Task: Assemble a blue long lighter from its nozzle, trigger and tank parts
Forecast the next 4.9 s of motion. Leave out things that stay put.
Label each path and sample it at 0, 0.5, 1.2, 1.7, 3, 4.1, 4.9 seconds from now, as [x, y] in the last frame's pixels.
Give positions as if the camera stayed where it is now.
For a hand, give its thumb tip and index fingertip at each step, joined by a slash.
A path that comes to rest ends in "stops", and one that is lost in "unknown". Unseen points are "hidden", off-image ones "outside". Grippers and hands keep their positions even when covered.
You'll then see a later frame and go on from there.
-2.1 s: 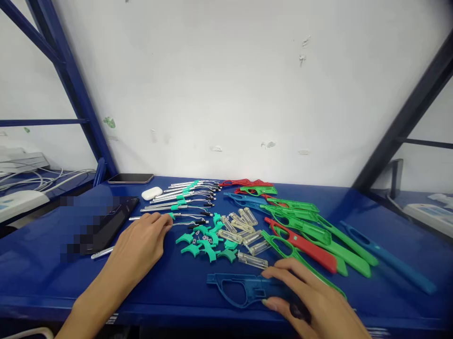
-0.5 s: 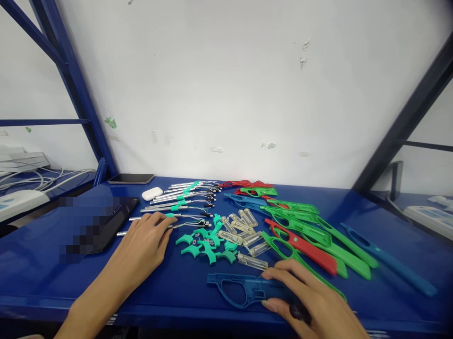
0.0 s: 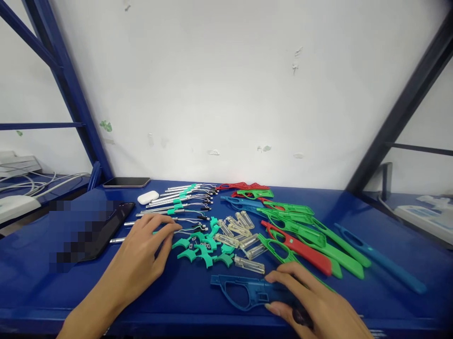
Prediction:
blue lighter shell half: [258, 292] [297, 248] [283, 236] [283, 236] [283, 236] [283, 236] [288, 232]
small screwdriver with blue and red handle: [303, 317] [352, 279] [348, 241] [346, 223] stops
left hand: [172, 233]/[182, 229] [171, 233]/[183, 232] [171, 235]/[183, 235] [177, 252]/[185, 229] [168, 251]/[167, 247] stops
right hand: [277, 298]/[265, 283] [316, 260]/[311, 246] [342, 198]/[342, 195] [391, 223]/[360, 225] [372, 233]/[357, 236] [344, 229]/[327, 206] [308, 245]/[305, 230]

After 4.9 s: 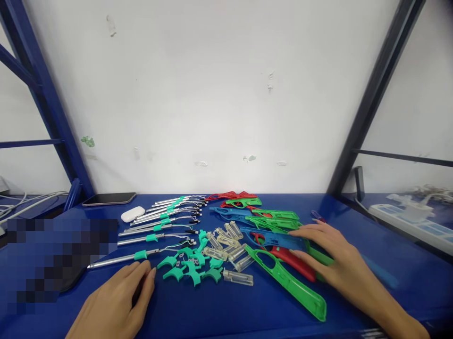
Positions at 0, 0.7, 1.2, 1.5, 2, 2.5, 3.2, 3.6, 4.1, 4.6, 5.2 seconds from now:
blue lighter shell half: [276, 240] [241, 316] [238, 315] [235, 323] [238, 320] [239, 321] [240, 319] [240, 314] stops
metal nozzle with teal collar and wires: [140, 255] [139, 256] [138, 249] [152, 303] [168, 326] [163, 329] [163, 322] [167, 322] [172, 322] [168, 327] [168, 327]
left hand: [154, 274]/[154, 265] [144, 260]/[148, 253] [144, 249]/[149, 246] [153, 299]/[160, 280] [174, 322]/[193, 314] [156, 328]/[181, 328] [159, 325]/[190, 323] [156, 333]/[190, 316] [188, 328]/[197, 324] [70, 238]/[67, 255] [53, 237]/[54, 251]
right hand: [294, 251]/[290, 237] [260, 338]/[260, 318] outside/[255, 316] [256, 338]/[254, 318] [259, 334]/[255, 316] [261, 332]/[258, 318] [259, 331]/[257, 315] [257, 336]/[254, 309] [238, 296]/[232, 280] [245, 296]/[234, 281] [247, 293]/[236, 283]

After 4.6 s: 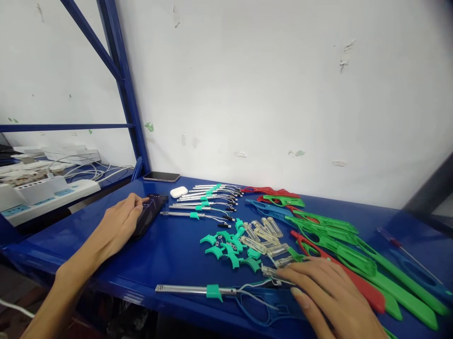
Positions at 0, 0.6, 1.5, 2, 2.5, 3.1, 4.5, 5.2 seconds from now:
left hand: [141, 200]/[139, 212] [133, 197]/[132, 207] [227, 273]/[240, 270] [243, 300]/[248, 293] [239, 293]/[248, 293] [239, 289]/[247, 291] [237, 289]/[248, 290] [239, 248]/[248, 253]
right hand: [293, 293]/[278, 274] [295, 291]/[280, 277] [290, 288]/[276, 275] [287, 292]/[277, 281] [283, 290]/[280, 288] [285, 289]/[280, 291] [288, 287]/[284, 289] [288, 306]/[285, 299]

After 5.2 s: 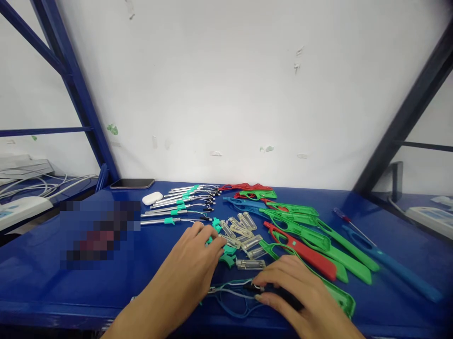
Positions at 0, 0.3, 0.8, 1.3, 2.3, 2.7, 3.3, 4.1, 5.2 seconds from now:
blue lighter shell half: [252, 296] [255, 300] [255, 297] [252, 297] [253, 299] [253, 300] [256, 297] [258, 299] [264, 294]
teal plastic trigger: [190, 254] [190, 254] [190, 254] [190, 254] [194, 254] [211, 267] [246, 307] [240, 291] [252, 311]
clear plastic fuel tank: [231, 240] [232, 239] [220, 231] [187, 235] [176, 262] stops
left hand: [214, 248]/[224, 252] [225, 239]/[230, 242] [218, 236]/[223, 228] [189, 240]/[189, 233] [189, 248]/[185, 257] [204, 267]/[200, 275] [232, 299]/[240, 310] [222, 284]/[230, 293] [237, 299]/[242, 307]
right hand: [258, 296]/[256, 290] [258, 291]/[261, 293] [258, 291]/[259, 290] [259, 290]/[254, 273] [262, 288]/[256, 292] [259, 291]/[258, 289] [260, 289]/[255, 291] [262, 289]/[257, 290] [263, 287]/[256, 284]

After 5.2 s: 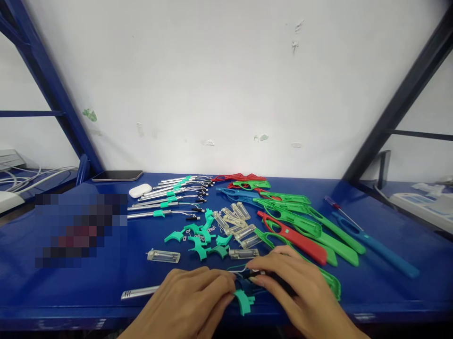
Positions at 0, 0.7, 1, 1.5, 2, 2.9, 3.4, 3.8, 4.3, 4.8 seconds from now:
blue lighter shell half: [256, 285] [257, 287] [258, 287] [255, 288] [257, 290] [260, 301] [260, 301] [260, 301] [260, 301] [255, 312]
metal nozzle with teal collar and wires: [188, 285] [192, 277] [193, 277] [193, 275] [196, 271] [194, 269] [192, 269] [189, 272] [190, 273] [189, 277]
teal plastic trigger: [243, 301] [247, 309] [243, 298] [231, 278] [237, 280] [239, 284] [241, 283] [243, 287] [245, 291] [241, 291]
left hand: [229, 291]/[234, 298] [230, 296]/[238, 305] [224, 287]/[234, 297] [214, 273]/[223, 284] [217, 275]/[229, 282] [220, 282]/[226, 292] [221, 278]/[228, 288] [225, 280]/[230, 289] [225, 281]/[230, 297] [218, 274]/[229, 285]
right hand: [256, 277]/[248, 274] [256, 273]/[250, 274] [256, 275]/[250, 274] [254, 278]/[249, 277] [255, 281]/[253, 280] [256, 277]/[257, 275] [257, 282]/[256, 276] [255, 290]/[254, 284] [256, 296]/[255, 294] [253, 308]/[256, 297]

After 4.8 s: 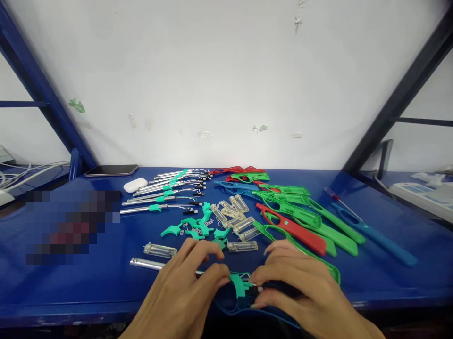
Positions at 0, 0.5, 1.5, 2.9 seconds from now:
blue lighter shell half: [253, 308] [249, 305] [247, 303] [243, 298]
left hand: [215, 268]/[227, 279] [218, 275]/[228, 286] [206, 278]/[228, 288] [190, 281]/[225, 285]
right hand: [251, 301]/[255, 290] [248, 307]/[248, 298] [250, 302]/[245, 299] [251, 299]/[243, 293]

